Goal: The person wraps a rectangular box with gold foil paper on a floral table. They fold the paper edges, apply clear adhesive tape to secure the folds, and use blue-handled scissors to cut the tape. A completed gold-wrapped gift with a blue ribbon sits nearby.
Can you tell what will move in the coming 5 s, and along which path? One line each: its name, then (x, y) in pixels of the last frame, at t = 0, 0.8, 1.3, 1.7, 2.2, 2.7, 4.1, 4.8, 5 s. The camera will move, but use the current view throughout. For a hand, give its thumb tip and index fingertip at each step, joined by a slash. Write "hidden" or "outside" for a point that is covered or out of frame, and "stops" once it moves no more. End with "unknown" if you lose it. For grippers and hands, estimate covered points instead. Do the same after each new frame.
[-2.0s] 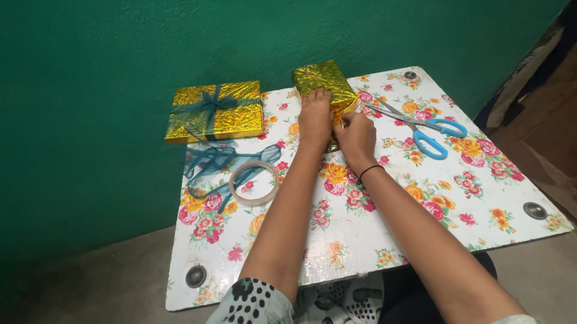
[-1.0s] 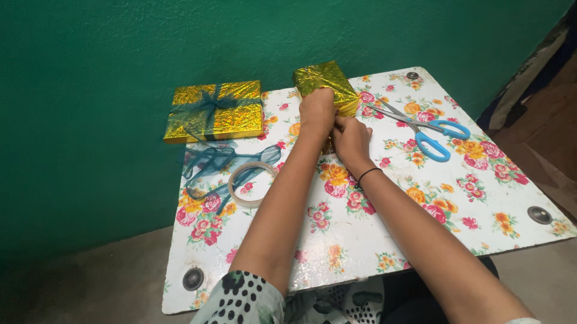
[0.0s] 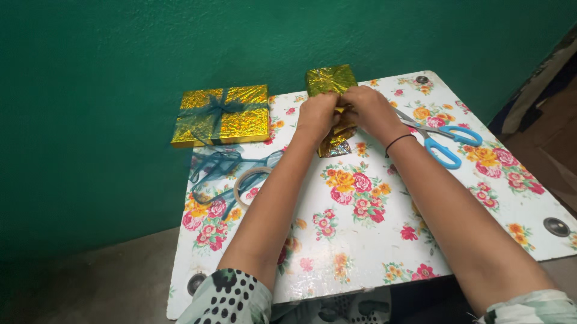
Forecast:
left hand: (337, 116)/(335, 104) (316, 128)/(318, 128) (329, 131)/(333, 129) (331, 110)/(328, 102) (332, 115)/(335, 104) (324, 122)/(335, 100) (329, 116)/(335, 100) (324, 115)/(337, 99) (324, 114)/(337, 99)
right hand: (345, 116)/(341, 104) (345, 115)/(344, 106) (344, 116)/(343, 106) (342, 118)/(344, 107) (342, 117)/(342, 107) (312, 132)/(323, 131) (343, 125)/(345, 122) stops

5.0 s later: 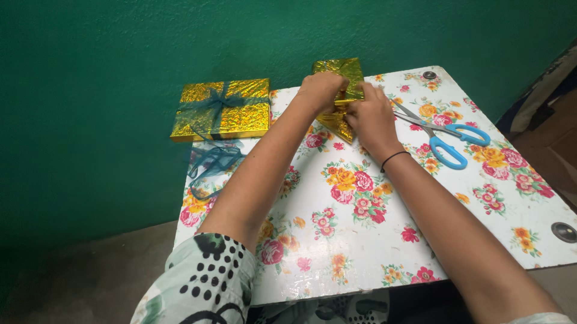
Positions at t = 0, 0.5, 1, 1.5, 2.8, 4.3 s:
left hand: (327, 108)/(341, 93) (334, 114)/(340, 97) (337, 109)/(339, 95) (337, 109)/(340, 95) (338, 99)/(342, 91) (339, 104)/(339, 95)
right hand: (348, 118)/(349, 114) (350, 118)/(351, 114) (350, 118)/(352, 115) (350, 115)/(354, 113) (346, 120)/(339, 115) (351, 103)/(342, 99)

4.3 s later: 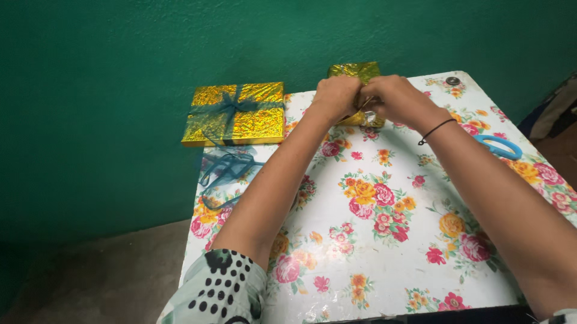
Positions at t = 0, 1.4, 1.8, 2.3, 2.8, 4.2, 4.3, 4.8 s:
box in gold foil paper: (355, 94) (363, 94) (363, 94) (364, 95) (362, 96) (365, 101) stops
left hand: (356, 109)/(356, 99) (346, 119)/(369, 102) (353, 119)/(369, 100) (354, 120)/(363, 94) (367, 114)/(361, 86) (365, 111)/(341, 90) stops
right hand: (370, 109)/(361, 104) (379, 125)/(372, 115) (377, 110)/(378, 106) (376, 103)/(369, 96) (370, 102)/(375, 94) (382, 122)/(381, 106) (381, 120)/(379, 109) (379, 99)/(384, 85)

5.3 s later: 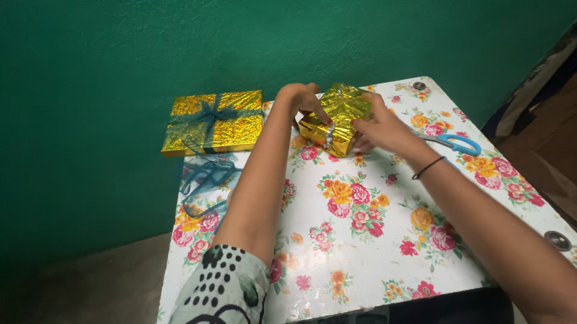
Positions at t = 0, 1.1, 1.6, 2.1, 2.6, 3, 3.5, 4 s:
box in gold foil paper: (337, 118) (342, 142) (339, 145) (345, 141) (346, 142) (350, 143) (346, 141) (345, 144)
clear tape roll: (251, 201) (251, 201) (251, 201) (251, 201) (244, 201) (276, 97) (312, 74) (309, 90)
left hand: (329, 125)/(318, 90) (315, 120)/(306, 107) (334, 134)/(326, 127) (358, 136)/(324, 118) (360, 132)/(325, 118) (363, 134)/(337, 118) (357, 135)/(326, 120) (354, 136)/(325, 121)
right hand: (357, 121)/(363, 100) (369, 152)/(379, 142) (352, 176)/(364, 161) (366, 139)/(367, 129) (265, 219)/(263, 207) (309, 97)/(302, 97) (325, 78)/(326, 75) (318, 92)/(320, 89)

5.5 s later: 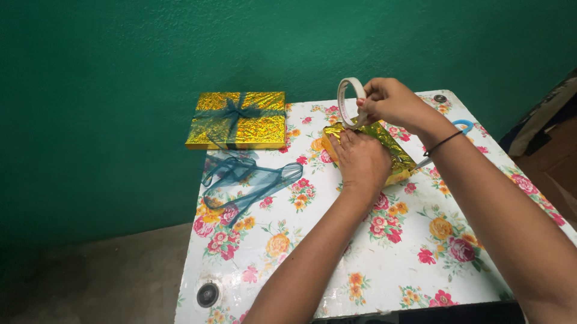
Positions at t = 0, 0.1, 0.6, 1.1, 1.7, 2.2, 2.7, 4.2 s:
clear tape roll: (352, 103) (356, 106) (373, 80) (433, 111) (417, 112) (409, 115) (406, 117) (409, 127)
left hand: (373, 146)/(354, 135) (372, 146)/(356, 137) (378, 146)/(359, 133) (330, 119)/(330, 111) (379, 134)/(374, 106) (370, 136)/(369, 121) (363, 134)/(364, 127) (361, 141)/(351, 139)
right hand: (357, 100)/(360, 102) (359, 98)/(361, 100) (396, 72)/(388, 74) (425, 104)/(419, 112) (463, 95)/(453, 116) (451, 101)/(441, 120) (446, 104)/(436, 121) (441, 113)/(436, 126)

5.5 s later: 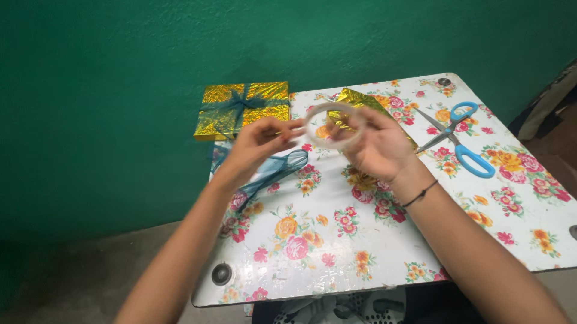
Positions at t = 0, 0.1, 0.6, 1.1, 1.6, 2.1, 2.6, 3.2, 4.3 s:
box in gold foil paper: (370, 120) (370, 120) (370, 120) (370, 120) (371, 130) (361, 127) (377, 118) (373, 117) (381, 116)
clear tape roll: (334, 125) (310, 139) (297, 169) (306, 176) (313, 180) stops
loose sheer blue ribbon: (260, 171) (260, 171) (260, 171) (257, 168) (243, 164) stops
left hand: (287, 138)/(289, 136) (266, 152)/(269, 149) (258, 191)/(261, 184) (258, 172)/(263, 165) (333, 119)/(327, 95) (324, 118)/(322, 93) (350, 136)/(342, 110) (390, 130)/(394, 95) (381, 138)/(386, 95)
right hand: (363, 107)/(345, 115) (335, 126)/(318, 133) (308, 167)/(305, 153) (317, 175)/(319, 159) (350, 160)/(374, 96) (396, 135)/(346, 106) (406, 108)/(408, 87) (390, 140)/(410, 116) (394, 155)/(388, 136)

